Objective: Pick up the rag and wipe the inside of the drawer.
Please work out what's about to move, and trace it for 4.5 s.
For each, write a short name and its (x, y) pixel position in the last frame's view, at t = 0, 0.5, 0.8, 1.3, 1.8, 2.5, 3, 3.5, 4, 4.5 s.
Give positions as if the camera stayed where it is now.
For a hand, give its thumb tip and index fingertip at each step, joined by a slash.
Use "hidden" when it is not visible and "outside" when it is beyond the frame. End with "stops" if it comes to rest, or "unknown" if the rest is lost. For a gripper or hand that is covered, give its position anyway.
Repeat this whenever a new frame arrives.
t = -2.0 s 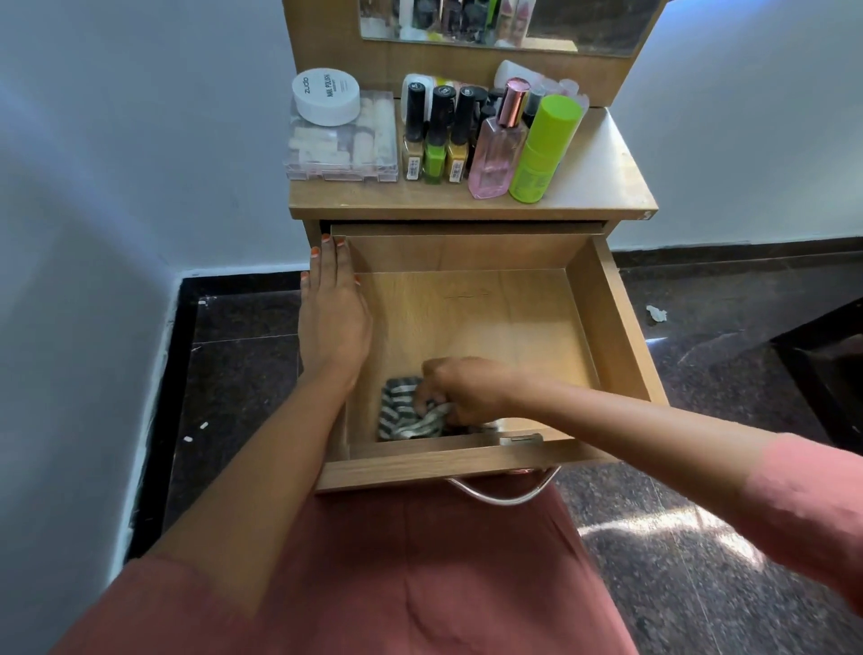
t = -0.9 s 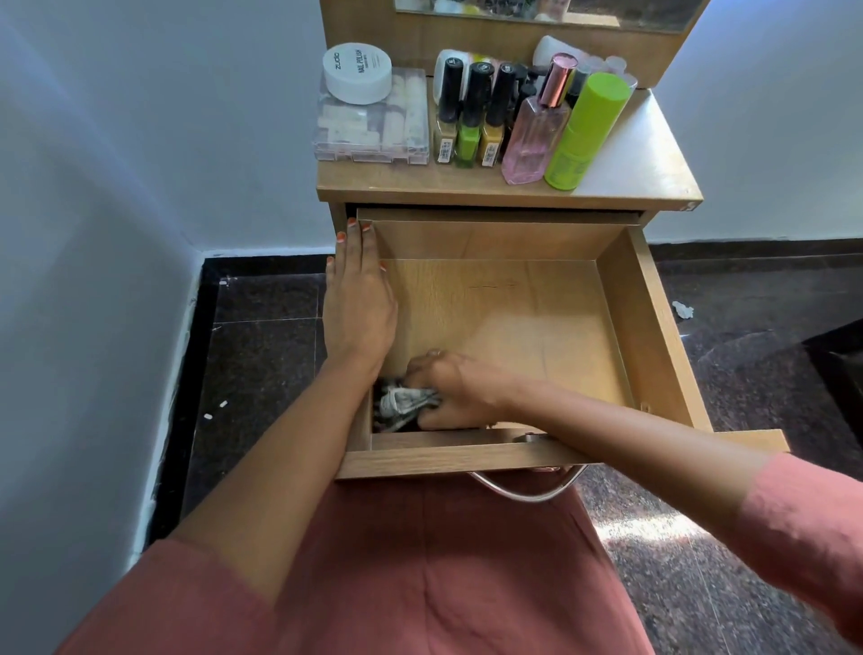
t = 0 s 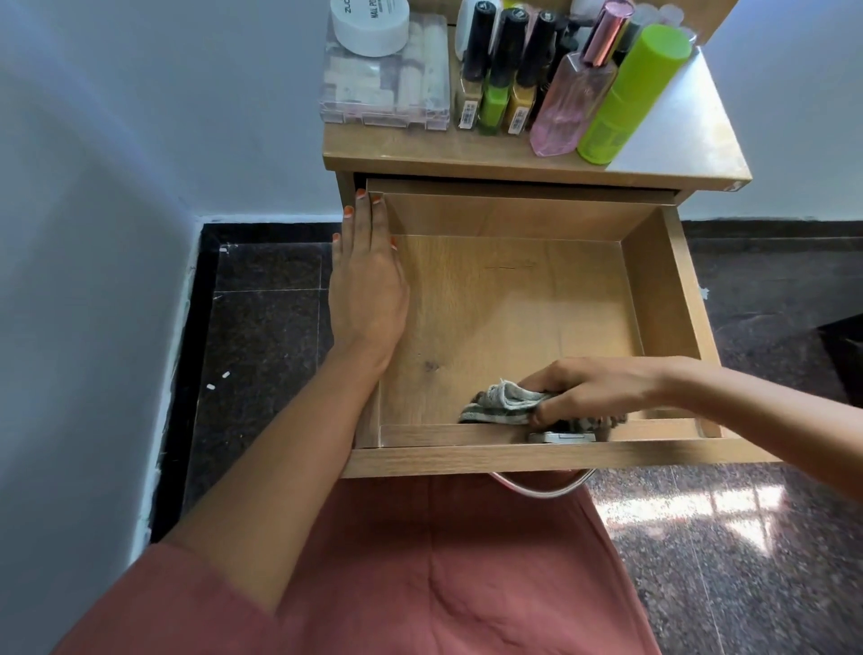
green and white checked rag: (512, 406) (432, 405) (570, 401) (499, 402) (591, 396) (696, 326) (668, 214) (690, 326) (667, 214) (681, 283)
right hand: (525, 419)/(521, 429) (446, 423)/(452, 426) (582, 416)/(584, 422) (498, 419)/(513, 429) (592, 407)/(594, 411) (668, 398)/(658, 397) (635, 255)/(629, 272) (645, 383)/(639, 378) (629, 263)/(620, 264) (628, 334)/(622, 332)

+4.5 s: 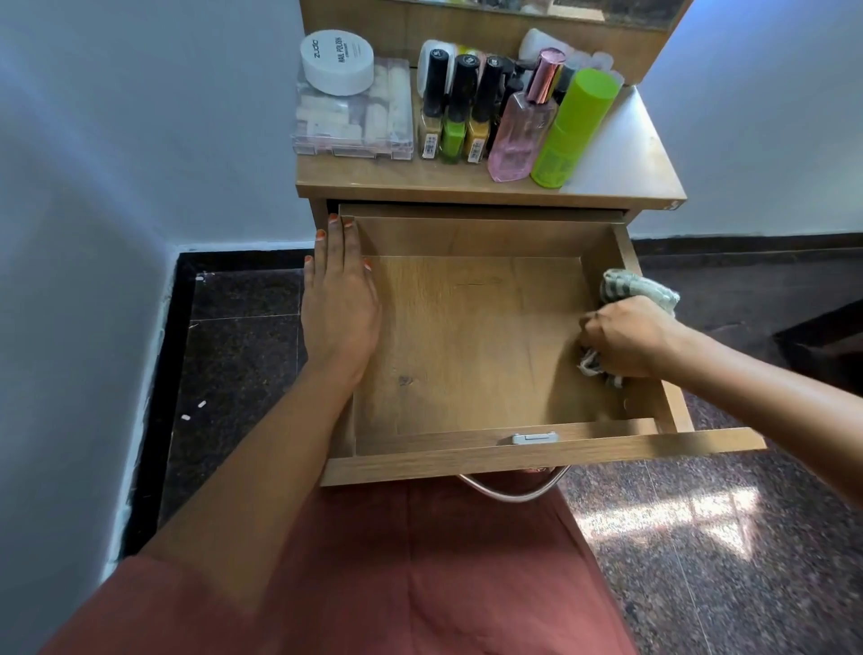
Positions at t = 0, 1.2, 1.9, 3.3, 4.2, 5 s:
green and white checked rag: (634, 293) (476, 257) (550, 260) (405, 262) (360, 250) (353, 385)
left hand: (357, 258)/(342, 215) (358, 258)/(344, 216) (356, 259)/(344, 218) (354, 257)/(342, 216) (307, 259)/(301, 221) (352, 246)/(352, 208)
right hand: (590, 342)/(585, 341) (488, 251)/(524, 232) (574, 260)/(602, 230) (423, 269)/(412, 235) (374, 251)/(346, 220) (402, 384)/(343, 400)

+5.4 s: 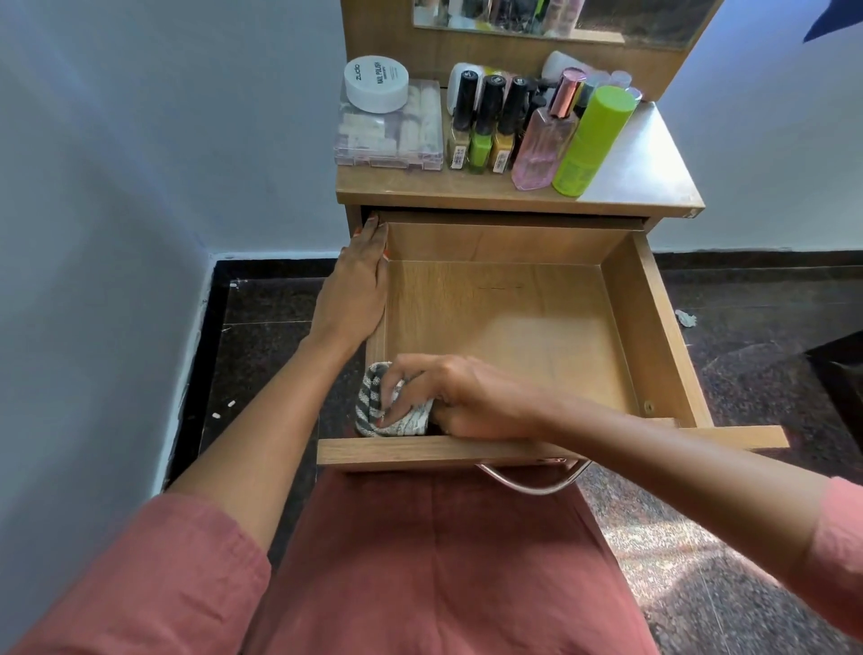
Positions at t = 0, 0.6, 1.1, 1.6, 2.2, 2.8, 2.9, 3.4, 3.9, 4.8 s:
green and white checked rag: (391, 402) (406, 311) (406, 372) (412, 412) (470, 413) (559, 406) (601, 408) (604, 408) (673, 352) (706, 346)
left hand: (385, 251)/(384, 216) (382, 249)/(382, 218) (383, 250)/(382, 218) (396, 263)/(381, 224) (397, 265)/(380, 227) (402, 274)/(377, 230) stops
right hand: (444, 403)/(378, 421) (405, 288)/(401, 279) (392, 354)/(395, 342) (455, 400)/(405, 412) (513, 400)/(461, 424) (583, 407)/(546, 420) (614, 415)/(587, 430) (624, 413)/(598, 431) (682, 344)/(647, 344) (704, 345)/(715, 320)

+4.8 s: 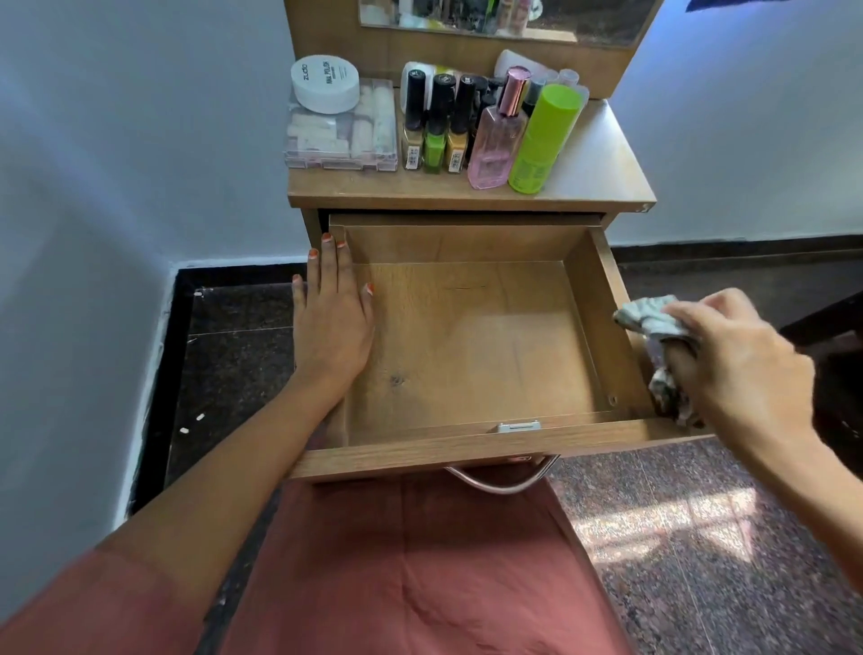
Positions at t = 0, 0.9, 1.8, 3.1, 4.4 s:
green and white checked rag: (661, 338) (588, 248) (594, 255) (449, 241) (551, 248)
right hand: (659, 336)/(668, 311) (608, 252)/(605, 252) (630, 257)/(626, 244) (469, 256)/(453, 214) (563, 263)/(555, 240)

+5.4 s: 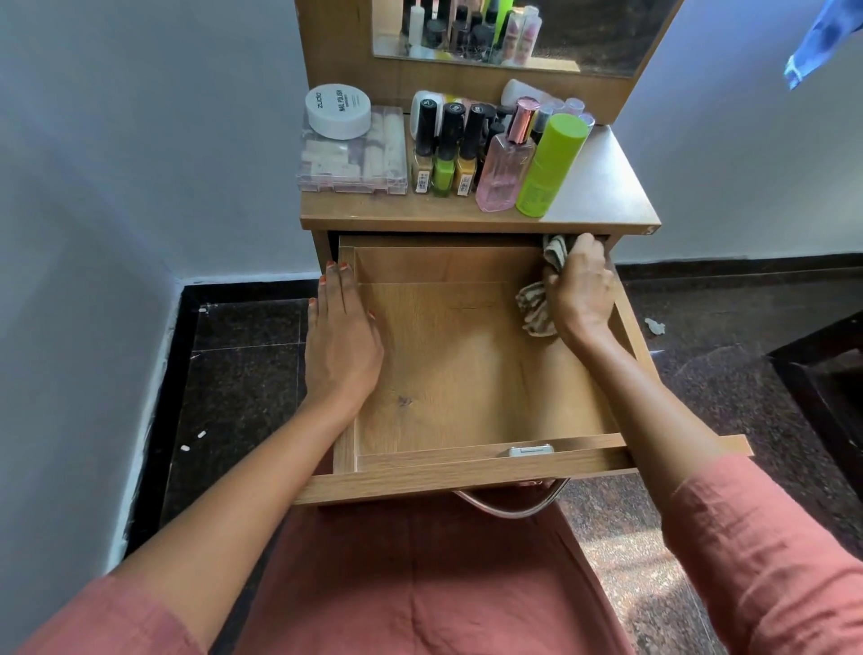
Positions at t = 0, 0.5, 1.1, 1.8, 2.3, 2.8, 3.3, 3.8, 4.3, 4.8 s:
green and white checked rag: (542, 290) (381, 274) (405, 273) (456, 274) (481, 271) (536, 270) (435, 295) (468, 314) (458, 320) (505, 319)
left hand: (361, 306)/(339, 258) (363, 307)/(341, 255) (359, 311)/(340, 257) (349, 313)/(338, 256) (348, 314)/(337, 258) (351, 315)/(337, 258) (352, 309)/(338, 254) (445, 272)/(451, 321) (452, 303)/(461, 293) (490, 293)/(502, 288)
right hand: (561, 267)/(579, 248) (384, 291)/(383, 252) (381, 309)/(380, 296) (435, 273)/(423, 260) (497, 292)/(487, 249) (546, 288)/(551, 251) (447, 295)/(437, 263) (466, 295)/(466, 272) (484, 322)/(470, 292) (521, 308)/(524, 270)

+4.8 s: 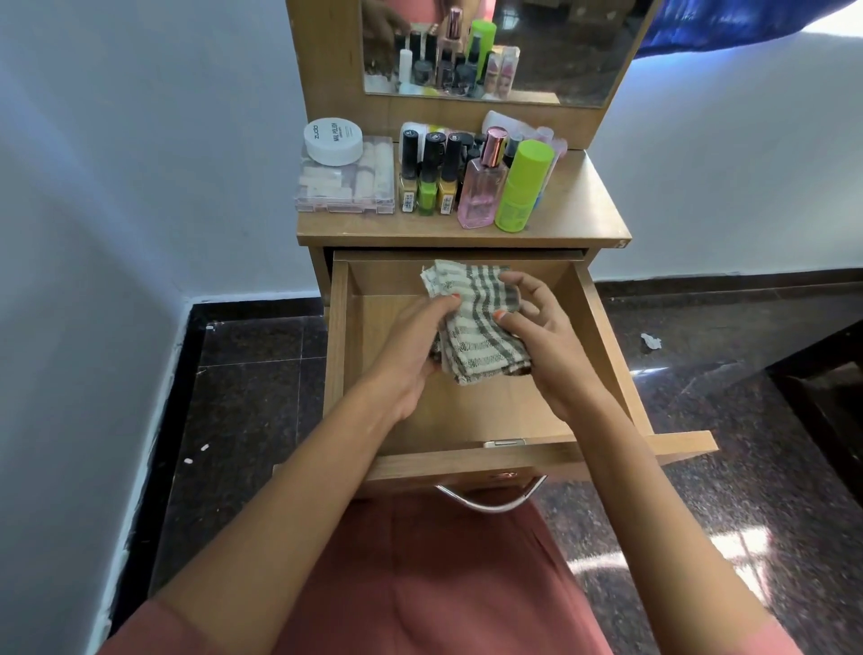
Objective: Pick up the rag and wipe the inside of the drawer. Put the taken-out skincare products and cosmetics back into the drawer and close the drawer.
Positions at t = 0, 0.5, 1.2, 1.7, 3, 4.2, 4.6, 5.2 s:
green and white checked rag: (476, 321) (593, 263) (588, 170) (591, 173) (585, 191) stops
clear plastic case: (345, 177) (345, 177) (345, 177) (345, 177) (332, 180) (309, 235) (354, 290) (438, 341)
round white jar: (333, 140) (333, 140) (333, 140) (333, 140) (333, 140) (292, 185) (330, 242) (422, 304)
left hand: (465, 299)/(476, 295) (576, 274)/(597, 245) (586, 195)/(575, 173) (589, 208)/(578, 174) (284, 147)/(283, 144) (290, 181)/(287, 194) (324, 240)/(330, 252) (417, 301)/(410, 303)
right hand: (495, 313)/(497, 278) (595, 256)/(605, 209) (597, 188)/(609, 170) (601, 195)/(607, 179) (339, 164)/(343, 150) (300, 171)/(341, 172) (373, 244)/(383, 248) (447, 324)/(464, 327)

